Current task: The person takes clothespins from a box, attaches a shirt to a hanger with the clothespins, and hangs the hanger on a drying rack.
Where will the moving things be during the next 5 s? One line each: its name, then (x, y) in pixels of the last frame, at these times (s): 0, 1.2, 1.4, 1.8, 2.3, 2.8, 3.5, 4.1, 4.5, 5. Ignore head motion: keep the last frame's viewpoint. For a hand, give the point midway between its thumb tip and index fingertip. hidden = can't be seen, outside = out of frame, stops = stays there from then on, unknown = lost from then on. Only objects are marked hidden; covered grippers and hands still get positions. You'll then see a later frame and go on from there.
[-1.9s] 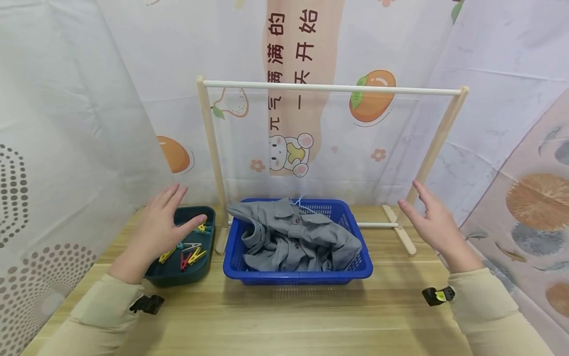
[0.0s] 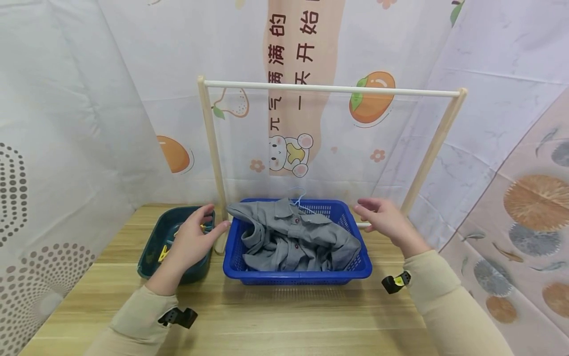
gray shirt on a blue hanger: (295, 236) (295, 236) (295, 236) (295, 236) (294, 237) (295, 236) (298, 227) (301, 221) (302, 218) (303, 214)
left hand: (216, 214) (223, 220) (225, 221) (227, 222) (227, 224) (227, 224) (223, 217) (220, 203) (217, 197) (211, 193)
right hand: (356, 205) (340, 225) (340, 227) (339, 232) (345, 236) (342, 234) (349, 215) (360, 197) (366, 189) (371, 180)

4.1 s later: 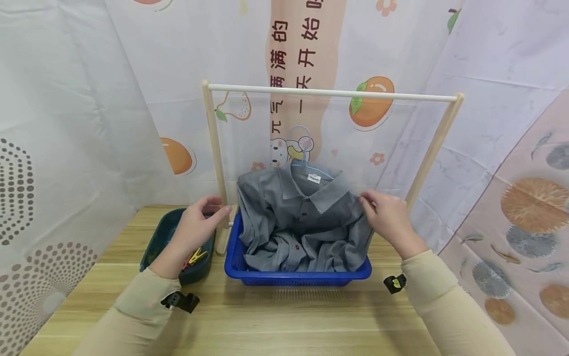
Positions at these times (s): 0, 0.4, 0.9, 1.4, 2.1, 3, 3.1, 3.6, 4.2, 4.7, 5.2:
gray shirt on a blue hanger: (302, 222) (303, 218) (304, 215) (300, 214) (289, 212) (294, 213) stops
left hand: (222, 204) (219, 197) (214, 193) (199, 191) (175, 185) (169, 185) (170, 186) (177, 187) (184, 190) (189, 201) (186, 215)
right hand: (360, 198) (366, 190) (371, 181) (365, 178) (352, 177) (353, 184) (353, 185) (356, 187) stops

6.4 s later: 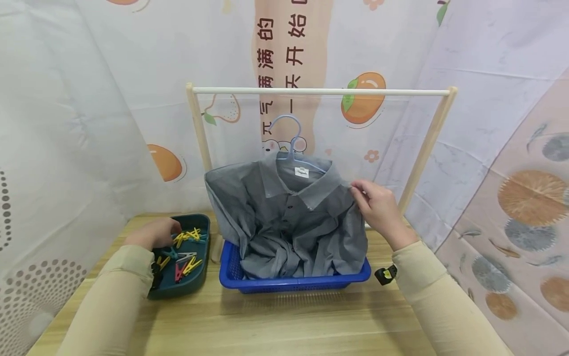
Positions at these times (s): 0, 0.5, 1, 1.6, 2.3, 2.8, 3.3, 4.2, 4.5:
turquoise clothespin: (170, 254) (170, 254) (170, 254) (169, 254) (171, 253) (172, 249) (173, 239) (183, 218) (187, 213)
left hand: (170, 241) (164, 250) (161, 253) (159, 251) (161, 252) (162, 251) (163, 243) (175, 219) (179, 214)

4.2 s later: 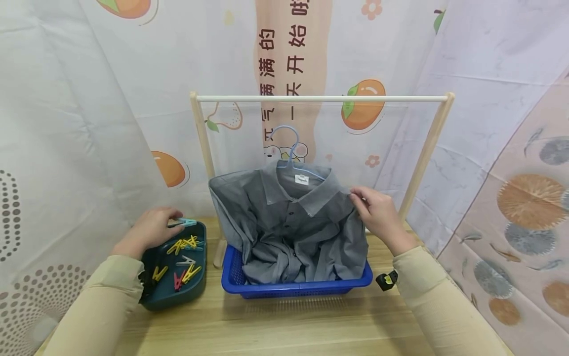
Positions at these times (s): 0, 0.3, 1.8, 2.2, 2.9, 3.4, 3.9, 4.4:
turquoise clothespin: (186, 222) (190, 218) (201, 203) (203, 201) (200, 197) (193, 186) (191, 175) (191, 170)
left hand: (178, 224) (182, 219) (191, 206) (191, 204) (190, 199) (183, 186) (177, 174) (178, 170)

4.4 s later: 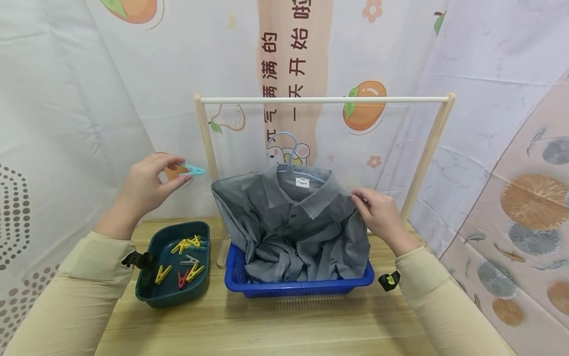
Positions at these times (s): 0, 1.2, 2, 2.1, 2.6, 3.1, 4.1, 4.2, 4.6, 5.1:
turquoise clothespin: (195, 170) (209, 174) (215, 178) (216, 177) (223, 180) stops
left hand: (182, 171) (197, 176) (206, 182) (208, 182) (213, 184) stops

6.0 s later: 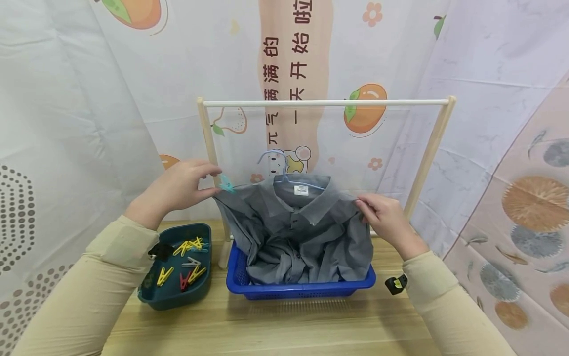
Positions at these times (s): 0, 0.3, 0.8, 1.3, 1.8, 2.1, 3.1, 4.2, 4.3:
left hand: (215, 184) (209, 181) (193, 176) (180, 181) (181, 190) (184, 196) (195, 215) (201, 233) (201, 234)

